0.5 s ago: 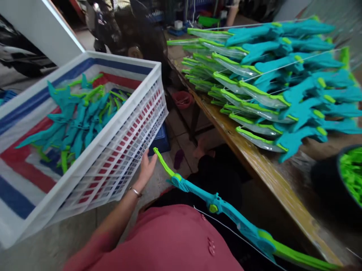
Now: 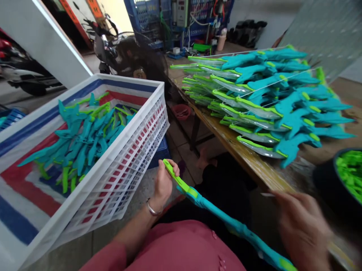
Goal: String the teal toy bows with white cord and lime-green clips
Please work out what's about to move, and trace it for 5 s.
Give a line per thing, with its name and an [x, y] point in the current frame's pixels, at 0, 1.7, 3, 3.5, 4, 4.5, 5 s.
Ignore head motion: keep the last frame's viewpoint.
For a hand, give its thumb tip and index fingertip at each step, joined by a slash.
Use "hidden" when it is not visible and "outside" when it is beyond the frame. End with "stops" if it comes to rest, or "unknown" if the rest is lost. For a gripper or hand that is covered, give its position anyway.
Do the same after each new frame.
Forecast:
teal and lime toy bow: [238, 226] [193, 219] [220, 225] [217, 225] stops
white bow cord: [267, 195] [272, 240] [280, 232] [281, 233] [276, 229] stops
left hand: [160, 158]/[173, 166] [182, 180]/[188, 182] [190, 172]/[191, 181] [195, 171]/[193, 179] [195, 174]/[193, 176] stops
right hand: [262, 192]/[254, 186] [190, 188]/[181, 184] [195, 177]/[197, 183] [200, 176]/[197, 179] [199, 174]/[196, 178] [198, 176]/[195, 175] [198, 177]/[194, 177]

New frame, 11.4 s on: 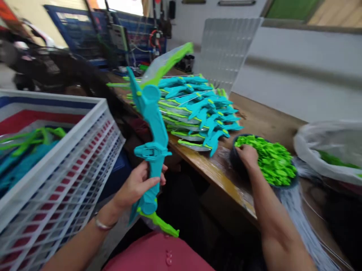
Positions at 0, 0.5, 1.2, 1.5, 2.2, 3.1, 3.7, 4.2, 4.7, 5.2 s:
teal and lime toy bow: [154, 152] [151, 159] [158, 165] [160, 165] [158, 167] [159, 172] [163, 166] [147, 169] [148, 154] [172, 163]
lime-green clip: hidden [204, 153] [155, 170] [157, 171] [156, 172] [160, 177] [163, 169] [146, 171] hidden hidden
left hand: [162, 176]/[163, 167] [155, 167]/[159, 165] [161, 173]/[166, 169] [164, 175]/[167, 171] [157, 173]/[170, 171] [160, 179]/[170, 183] [165, 169]/[171, 173] [148, 175]/[158, 167] [154, 166]/[150, 155] [169, 164]/[170, 159]
right hand: [234, 143]/[237, 146] [210, 152]/[209, 150] [160, 171]/[158, 173] [164, 173]/[160, 175] [164, 174]/[157, 173] [157, 184]/[165, 169] [161, 172]/[169, 164] [225, 145]/[224, 148] [253, 145]/[253, 150] [195, 164]/[193, 163]

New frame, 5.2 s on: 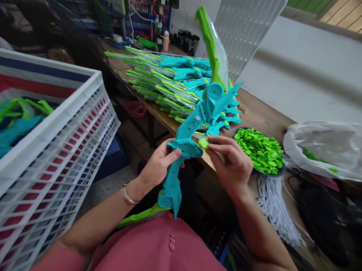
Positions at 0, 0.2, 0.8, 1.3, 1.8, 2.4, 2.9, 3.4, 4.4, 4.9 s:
teal and lime toy bow: [184, 148] [180, 148] [178, 152] [178, 157] [176, 182] [168, 190] [181, 184] [174, 200] [156, 200] [157, 192]
lime-green clip: [203, 142] [187, 151] [185, 157] [181, 162] [174, 186] [165, 191] [178, 181] [171, 200] [153, 200] [156, 194]
white bow cord: hidden hidden hidden hidden hidden hidden [205, 185] [197, 185] [176, 203] [226, 188]
left hand: [182, 149]/[181, 143] [181, 150]/[182, 145] [185, 154]/[180, 151] [183, 164]/[174, 155] [177, 185]/[177, 176] [164, 201]/[169, 196] [178, 199]/[193, 191] [166, 216]/[174, 204] [150, 210]/[156, 203] [157, 200]/[157, 196]
right hand: [209, 150]/[208, 149] [194, 158]/[189, 160] [189, 161]/[188, 152] [182, 164]/[184, 159] [226, 177]/[222, 178] [258, 189]/[260, 192] [207, 193]/[204, 198] [210, 174]/[205, 172] [225, 175]/[212, 179] [238, 177]/[233, 181]

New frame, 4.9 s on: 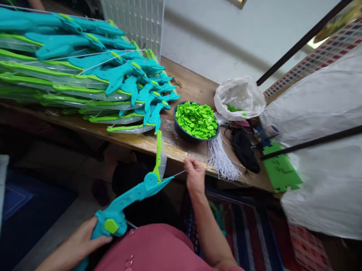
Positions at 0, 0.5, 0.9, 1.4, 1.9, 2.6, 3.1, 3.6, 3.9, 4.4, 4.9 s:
teal and lime toy bow: [111, 221] [116, 225] [116, 226] [116, 226] [116, 226] [128, 209] [116, 224] [91, 255] outside hidden hidden
lime-green clip: [111, 225] [120, 230] [119, 230] [119, 230] [120, 230] [131, 214] hidden hidden hidden hidden hidden
white bow cord: [179, 174] [170, 166] [168, 165] [167, 165] [168, 165] [142, 213] [108, 237] outside hidden hidden hidden
left hand: [113, 232]/[115, 224] [114, 238]/[115, 229] [114, 241]/[113, 229] [115, 241]/[113, 230] [113, 237]/[113, 232] [108, 228]/[110, 211] outside outside unknown
right hand: [185, 159]/[183, 163] [177, 144]/[176, 149] [174, 142]/[172, 146] [172, 141]/[171, 145] [173, 141]/[171, 145] [181, 144]/[180, 149] unknown

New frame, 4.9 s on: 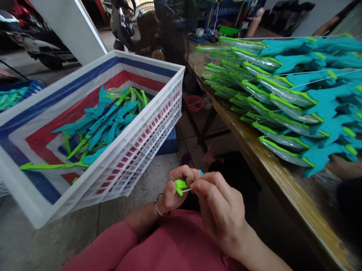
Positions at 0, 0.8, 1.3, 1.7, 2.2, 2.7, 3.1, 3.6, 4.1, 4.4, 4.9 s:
teal and lime toy bow: [189, 183] [213, 209] [226, 223] [241, 232] [230, 220] [225, 212] [228, 217] [230, 223] [232, 221] stops
white bow cord: [187, 190] [277, 227] [277, 217] [224, 175] [279, 225] [282, 220] [299, 233] [312, 244] [309, 246] [307, 242] [308, 241]
right hand: [199, 190]/[190, 189] [198, 170]/[197, 169] [201, 162]/[199, 168] [240, 158]/[236, 162] [222, 171]/[220, 172] [214, 167]/[213, 167] [217, 173]/[215, 177] [225, 175]/[223, 180] [223, 175]/[219, 177] [221, 177]/[217, 173] [226, 174]/[220, 181]

